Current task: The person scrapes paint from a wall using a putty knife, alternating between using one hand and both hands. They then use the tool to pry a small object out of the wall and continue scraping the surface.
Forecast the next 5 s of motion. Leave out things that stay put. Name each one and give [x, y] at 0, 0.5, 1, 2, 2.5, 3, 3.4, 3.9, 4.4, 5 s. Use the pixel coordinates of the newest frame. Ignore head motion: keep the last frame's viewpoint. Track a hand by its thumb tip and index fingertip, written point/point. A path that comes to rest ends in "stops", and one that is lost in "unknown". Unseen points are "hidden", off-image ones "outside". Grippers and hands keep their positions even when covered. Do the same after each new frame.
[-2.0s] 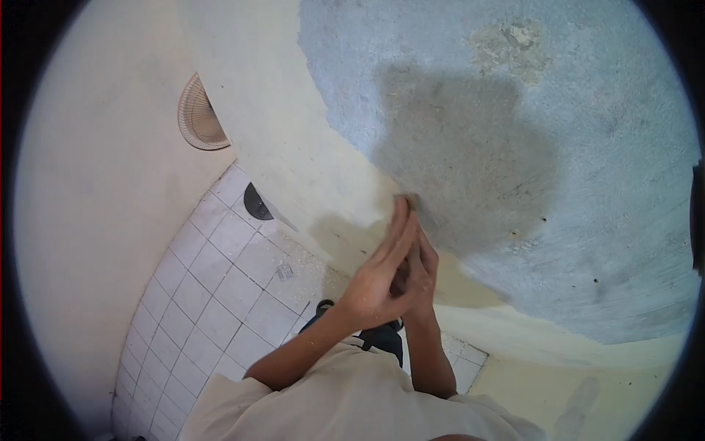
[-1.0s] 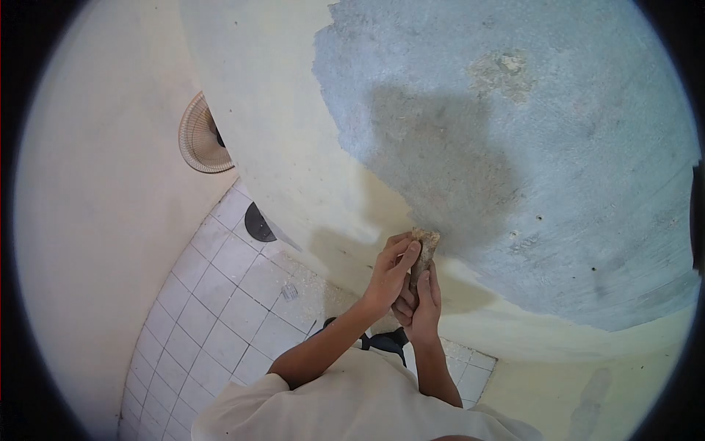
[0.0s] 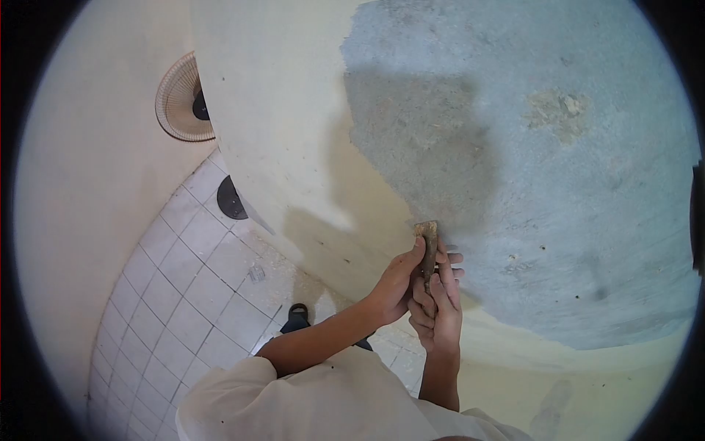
metal putty knife: [428, 254] [422, 248] [427, 256] [417, 248] [409, 245] [414, 251] [412, 242] [412, 244] [400, 224] [386, 218]
left hand: [418, 237]/[449, 252] [410, 230]/[437, 248] [416, 234]/[439, 253] [409, 228]/[429, 250] [402, 223]/[422, 247] [409, 226]/[425, 254] [405, 217]/[425, 245] [401, 214]/[422, 240] [389, 202]/[411, 225] [373, 184]/[396, 212]
right hand: [437, 275]/[436, 246] [432, 269]/[428, 243] [432, 270]/[428, 245] [424, 267]/[417, 246] [417, 265]/[412, 241] [419, 270]/[413, 247] [421, 263]/[414, 239] [416, 260]/[408, 235] [407, 243]/[397, 221] [390, 231]/[383, 207]

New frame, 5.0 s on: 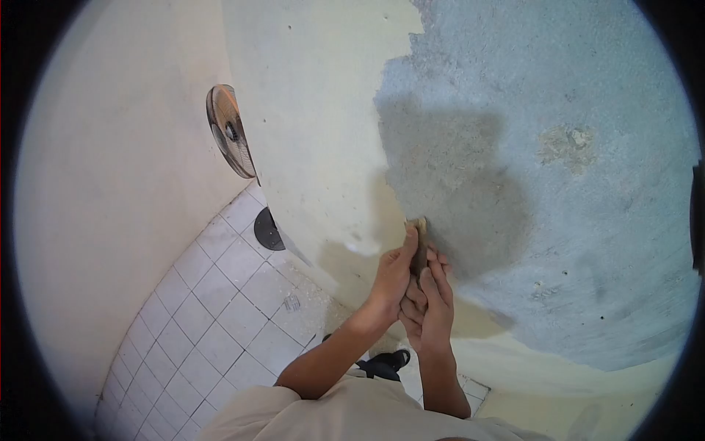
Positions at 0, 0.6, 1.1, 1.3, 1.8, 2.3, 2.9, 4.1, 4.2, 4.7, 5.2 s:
metal putty knife: [420, 251] [404, 241] [407, 257] [385, 226] [377, 219] [394, 239] [389, 222] [377, 191] [385, 209] [385, 202] [415, 162]
left hand: [408, 221]/[429, 246] [391, 209]/[414, 237] [395, 227]/[417, 254] [377, 208]/[401, 234] [367, 198]/[389, 220] [378, 204]/[399, 233] [384, 197]/[400, 227] [375, 168]/[397, 203] [376, 172]/[394, 205] [379, 169]/[402, 203] [406, 121]/[437, 173]
right hand: [424, 264]/[417, 242] [406, 254]/[399, 232] [409, 268]/[403, 248] [397, 248]/[390, 229] [386, 243]/[377, 221] [395, 251]/[387, 229] [393, 248]/[387, 225] [386, 219]/[373, 192] [388, 226]/[378, 199] [392, 225]/[384, 195] [418, 192]/[410, 149]

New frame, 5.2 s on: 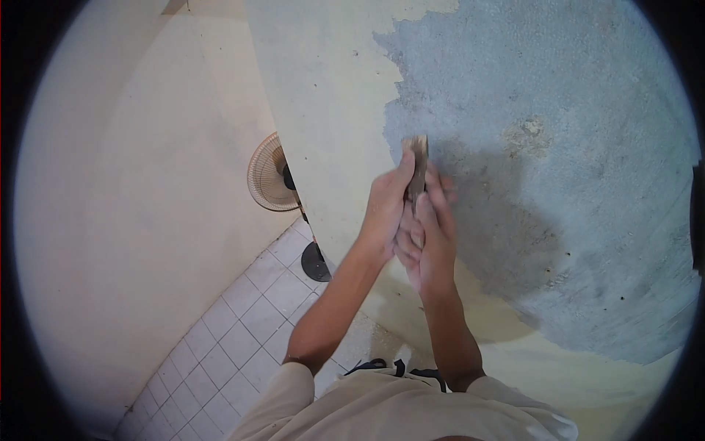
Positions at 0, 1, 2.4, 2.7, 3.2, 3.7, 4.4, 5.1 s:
metal putty knife: [418, 176] [396, 133] [403, 132] [408, 132] [413, 127] [412, 114] stops
left hand: [405, 149]/[436, 183] [400, 102]/[413, 147] [406, 88]/[413, 136] [411, 87]/[421, 132] [412, 84]/[428, 132] [404, 76]/[432, 118] [406, 82]/[426, 118] [403, 73]/[425, 115]
right hand: [421, 197]/[415, 168] [399, 156]/[398, 130] [406, 143]/[406, 116] [410, 144]/[412, 117] [413, 143]/[415, 116] [415, 133]/[418, 104] [402, 131]/[408, 108] [403, 128]/[410, 102]

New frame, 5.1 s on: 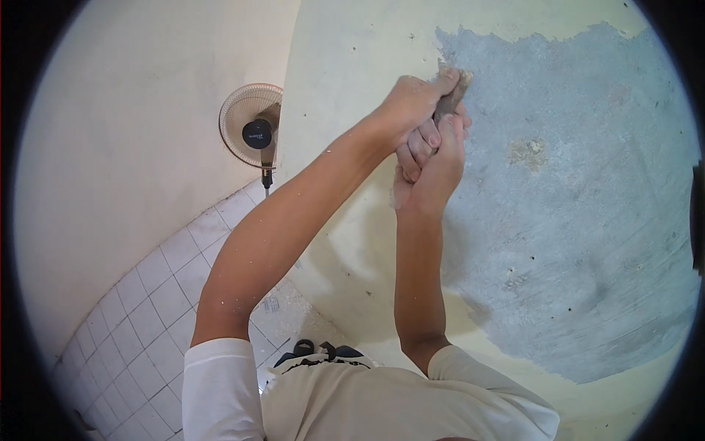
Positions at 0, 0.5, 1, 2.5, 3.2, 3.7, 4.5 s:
metal putty knife: [447, 105] [449, 82] [446, 106] [406, 210] [494, 257] [432, 174] [426, 154]
left hand: [457, 70]/[455, 109] [456, 59]/[456, 97] [451, 69]/[452, 115] [411, 181]/[418, 210] [397, 244]/[406, 248] [371, 241]/[383, 246] [359, 244]/[372, 251]
right hand: [446, 111]/[454, 93] [449, 101]/[456, 85] [448, 116]/[452, 100] [412, 221]/[411, 204] [491, 282]/[493, 249] [460, 202]/[429, 165] [460, 176]/[430, 147]

